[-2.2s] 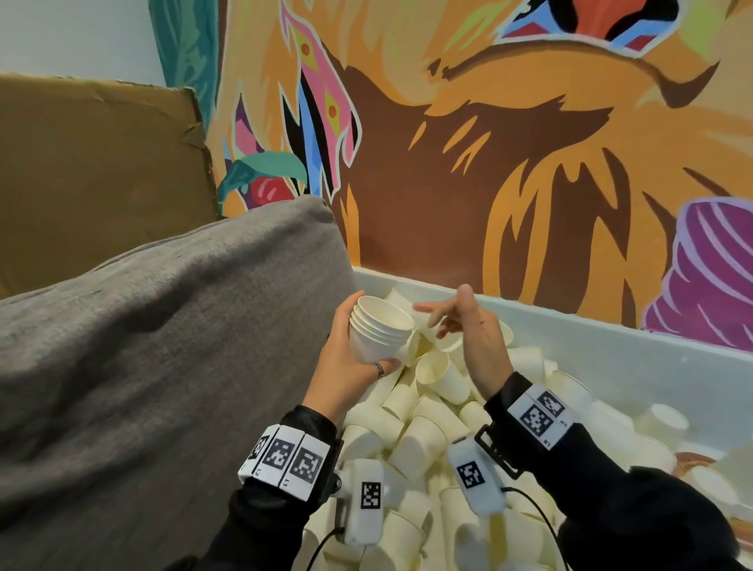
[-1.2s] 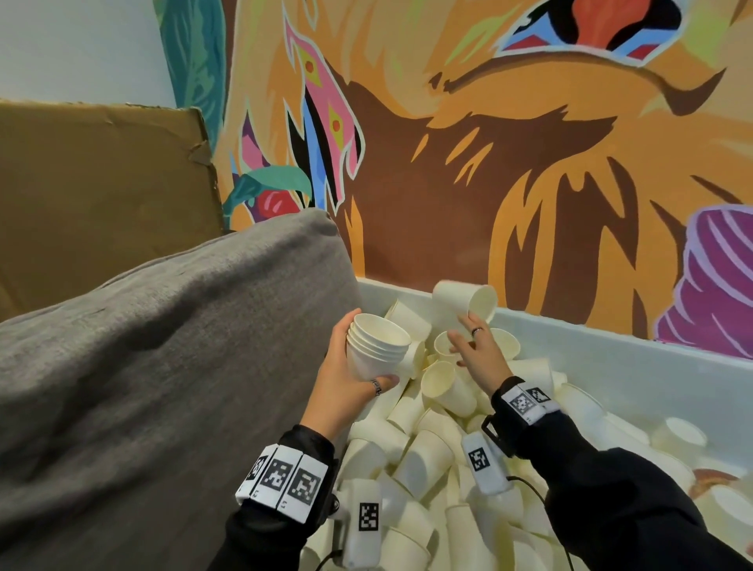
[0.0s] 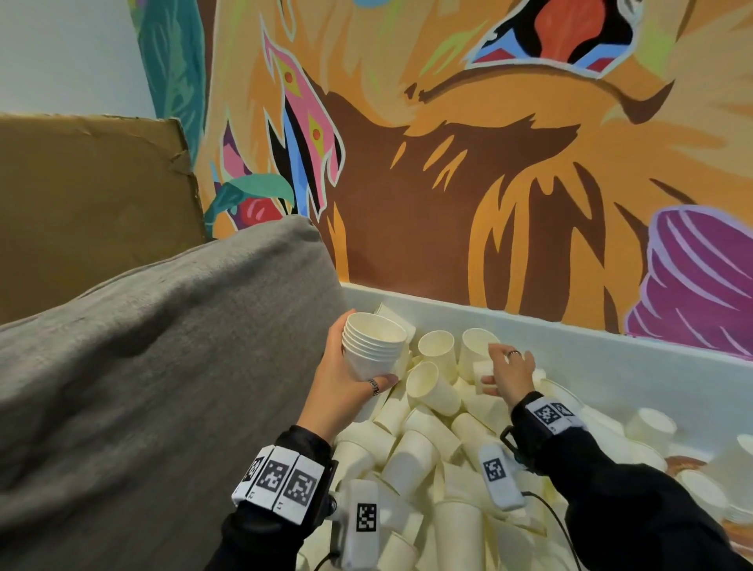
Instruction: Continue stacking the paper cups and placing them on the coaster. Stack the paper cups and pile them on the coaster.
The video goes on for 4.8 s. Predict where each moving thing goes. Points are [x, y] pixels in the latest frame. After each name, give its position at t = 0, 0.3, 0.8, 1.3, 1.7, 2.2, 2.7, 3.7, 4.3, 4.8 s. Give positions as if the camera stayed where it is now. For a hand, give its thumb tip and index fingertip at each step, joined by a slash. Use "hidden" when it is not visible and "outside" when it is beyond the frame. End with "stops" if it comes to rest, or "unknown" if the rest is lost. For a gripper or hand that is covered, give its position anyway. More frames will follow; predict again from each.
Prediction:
stack of white paper cups: [373, 348] [376, 348] [397, 340] [425, 352] [473, 378] [708, 447] outside outside outside outside
white paper cup: [489, 377] [487, 376] [472, 287] [330, 407] hidden hidden hidden hidden hidden hidden
left hand: [394, 378]/[361, 313] [398, 381]/[365, 313] [419, 373]/[390, 308] [443, 398]/[417, 315] [532, 409]/[468, 320] outside outside outside outside [623, 542]/[583, 477]
right hand: [491, 344]/[496, 346] [491, 356]/[495, 359] [491, 296]/[485, 280] [444, 347]/[441, 391] [557, 368]/[547, 349] outside outside outside outside [606, 426]/[604, 424]

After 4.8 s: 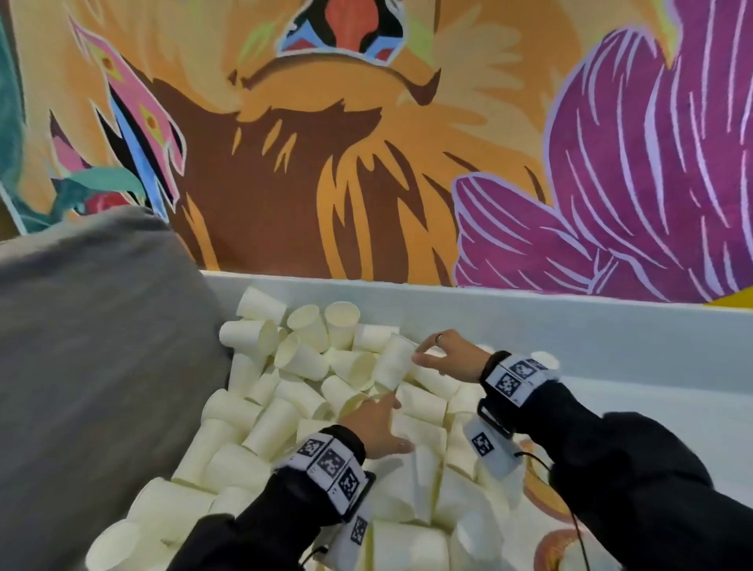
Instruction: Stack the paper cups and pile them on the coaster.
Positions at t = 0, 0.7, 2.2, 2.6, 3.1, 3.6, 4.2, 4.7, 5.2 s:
stack of white paper cups: hidden hidden [252, 364] [248, 363] [259, 361] [248, 361] [224, 337] [210, 333] [213, 334]
white paper cup: [394, 361] [392, 366] [246, 324] [248, 331] hidden hidden hidden hidden hidden
white paper cup: hidden hidden hidden hidden [340, 362] [331, 330] [220, 314] hidden hidden
white paper cup: hidden hidden hidden hidden hidden hidden [234, 345] [296, 363] [298, 301]
left hand: [415, 443]/[400, 403] [412, 450]/[390, 416] [249, 359]/[238, 312] [263, 342]/[250, 311] [282, 346]/[255, 313] [273, 361]/[245, 312] [250, 347]/[222, 284] [237, 342]/[210, 301] [238, 343]/[209, 298]
right hand: [409, 357]/[417, 358] [392, 348]/[399, 353] [229, 305]/[232, 314] [258, 312]/[263, 305] [345, 353]/[343, 356] [344, 325]/[345, 317] [243, 307]/[229, 324] [290, 381]/[299, 370] [277, 305]/[302, 290]

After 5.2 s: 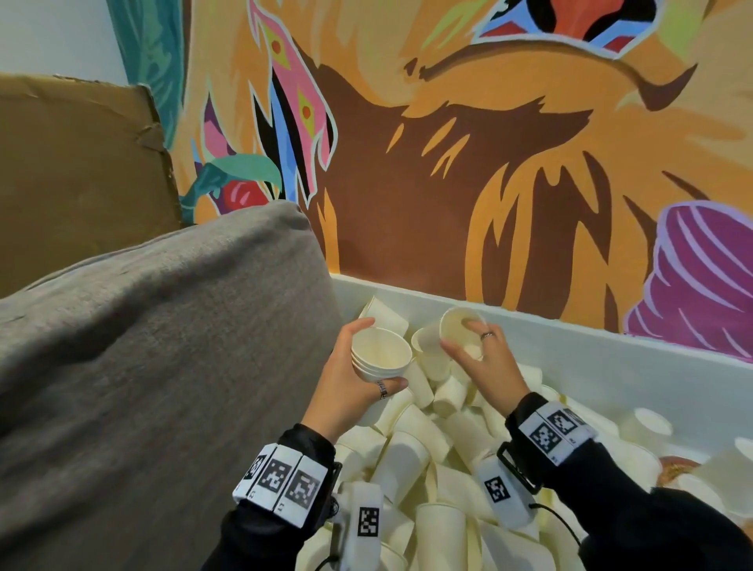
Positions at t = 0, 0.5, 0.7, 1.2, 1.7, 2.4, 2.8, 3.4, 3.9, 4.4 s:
stack of white paper cups: [379, 365] [380, 368] [379, 367] [388, 368] [373, 366] [376, 364] [377, 362] [380, 380] [497, 398] [745, 483]
white paper cup: [462, 334] [408, 333] [396, 336] [392, 352] hidden hidden hidden hidden hidden hidden
white paper cup: [428, 352] [428, 352] [428, 352] [428, 352] [428, 352] [441, 343] [418, 313] [418, 355] [536, 368] outside
white paper cup: [479, 349] [479, 349] [479, 349] [479, 349] [479, 349] [486, 332] [472, 284] [486, 329] [592, 393] outside
left hand: [407, 382]/[376, 320] [411, 390]/[381, 320] [412, 392]/[380, 319] [418, 400]/[389, 320] [399, 386]/[368, 320] [402, 384]/[371, 318] [401, 384]/[377, 315] [409, 405]/[386, 329] [533, 437]/[515, 347] outside/[751, 394]
right hand: [442, 337]/[460, 319] [433, 317]/[424, 310] [415, 324]/[403, 322] [398, 346]/[386, 341] [443, 365]/[443, 335] [459, 359]/[454, 336] [471, 333]/[441, 305] [486, 365]/[452, 357] [616, 366]/[562, 352] outside

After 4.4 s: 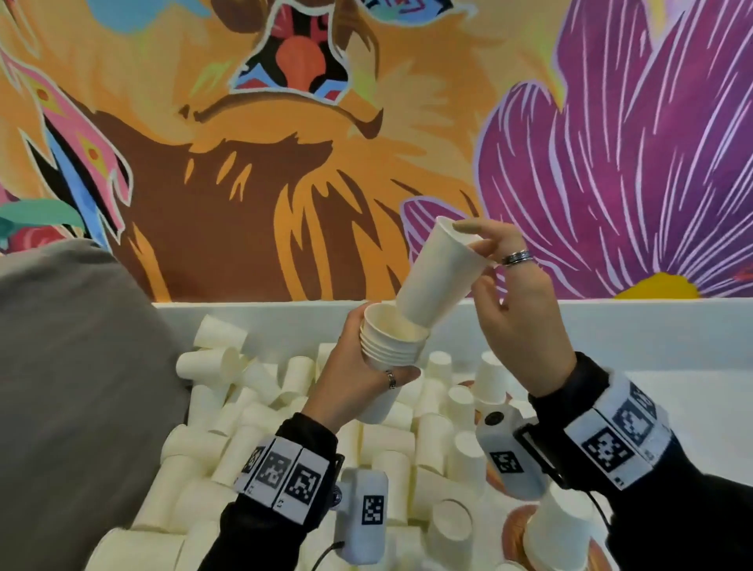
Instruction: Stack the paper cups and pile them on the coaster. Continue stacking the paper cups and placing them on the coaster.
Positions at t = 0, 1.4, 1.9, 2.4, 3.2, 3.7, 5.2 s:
stack of white paper cups: [387, 357] [430, 369] [490, 343] [531, 332] [519, 334] [500, 346] [499, 367]
white paper cup: [442, 273] [432, 304] hidden hidden hidden hidden hidden
left hand: [419, 367]/[388, 304] [447, 339]/[414, 308] [515, 309]/[480, 285] [536, 293]/[504, 300] [498, 329]/[498, 319] [490, 337]/[491, 344] [487, 347]/[479, 339]
right hand: [479, 278]/[455, 224] [435, 412]/[438, 374] [494, 371]/[499, 337] [553, 347]/[556, 318] [538, 335]/[555, 303] [518, 349]/[524, 315] [541, 349]/[534, 332]

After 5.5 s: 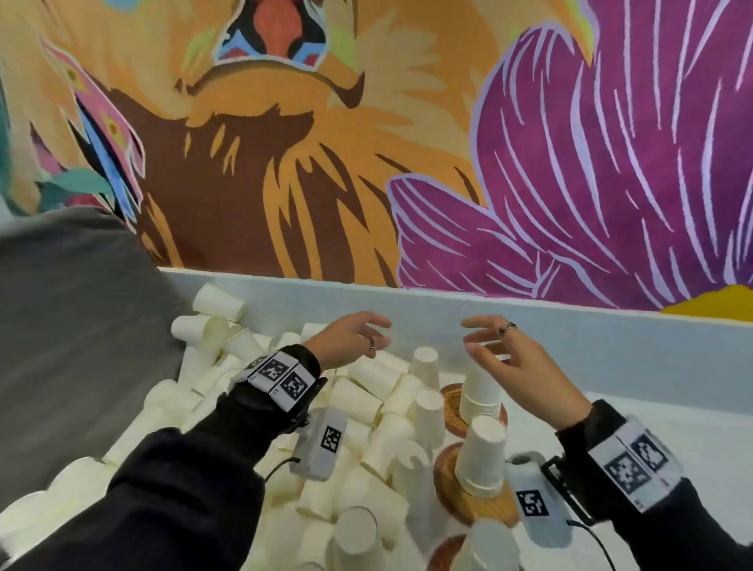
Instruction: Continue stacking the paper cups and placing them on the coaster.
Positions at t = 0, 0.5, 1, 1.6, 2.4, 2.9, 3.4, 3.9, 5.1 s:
white paper cup: hidden hidden [244, 426] [244, 426] [221, 333] [163, 302] [176, 315] [141, 331] [129, 318]
white paper cup: hidden hidden [240, 462] [262, 463] [253, 385] [215, 352] [169, 357] [127, 357] [121, 340]
left hand: [389, 338]/[390, 326] [235, 369]/[246, 355] [212, 417]/[221, 404] [230, 416]/[236, 402] [203, 333]/[206, 328] [165, 288]/[143, 300] [179, 328]/[180, 279] [151, 391]/[169, 342] [135, 364]/[136, 333]
right hand: [466, 342]/[459, 323] [300, 380]/[301, 370] [233, 426]/[240, 423] [249, 453]/[230, 453] [241, 374]/[251, 365] [203, 362]/[220, 303] [155, 350]/[189, 274] [100, 356]/[122, 311] [203, 341]/[213, 357]

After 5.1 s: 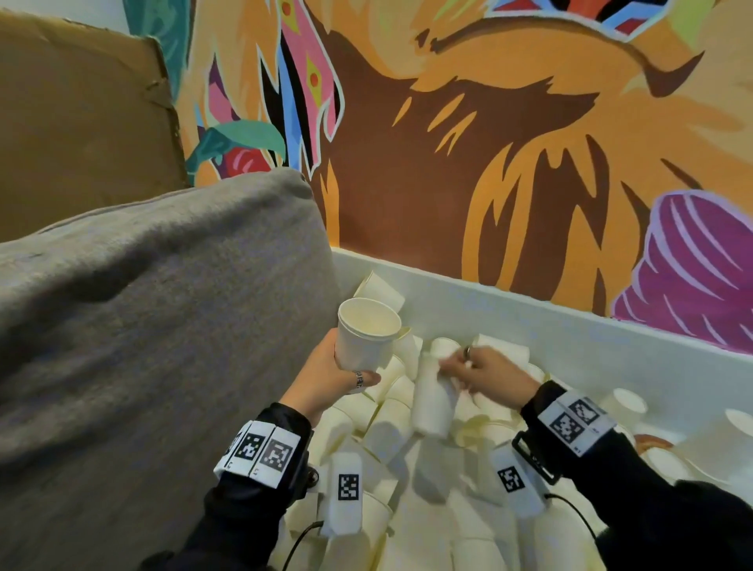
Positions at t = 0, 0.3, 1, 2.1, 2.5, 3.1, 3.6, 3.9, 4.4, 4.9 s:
white paper cup: [364, 345] [369, 346] [389, 318] [420, 325] [428, 327] [421, 329] [404, 331] [406, 332] [415, 331] [451, 344]
white paper cup: [435, 394] [434, 278] [395, 288] hidden hidden hidden hidden hidden hidden hidden
white paper cup: [502, 352] [502, 352] [502, 352] [521, 240] [489, 265] [434, 294] hidden hidden hidden hidden
white paper cup: hidden [462, 412] [462, 412] [462, 412] [462, 412] [462, 412] [462, 412] [463, 402] [502, 311] [545, 294]
left hand: [383, 378]/[367, 335] [379, 378]/[367, 340] [414, 349]/[392, 309] [438, 352]/[420, 315] [448, 355]/[429, 317] [443, 355]/[426, 313] [427, 355]/[407, 315] [430, 356]/[409, 317] [438, 358]/[418, 318] [474, 382]/[457, 331]
right hand: [438, 357]/[440, 376] [466, 267]/[462, 281] [484, 300]/[485, 305] [547, 242]/[532, 245] [520, 251]/[496, 287] [498, 272]/[490, 309] [460, 392]/[464, 395] [456, 390]/[459, 394] [532, 288]/[509, 306] [573, 266]/[544, 301]

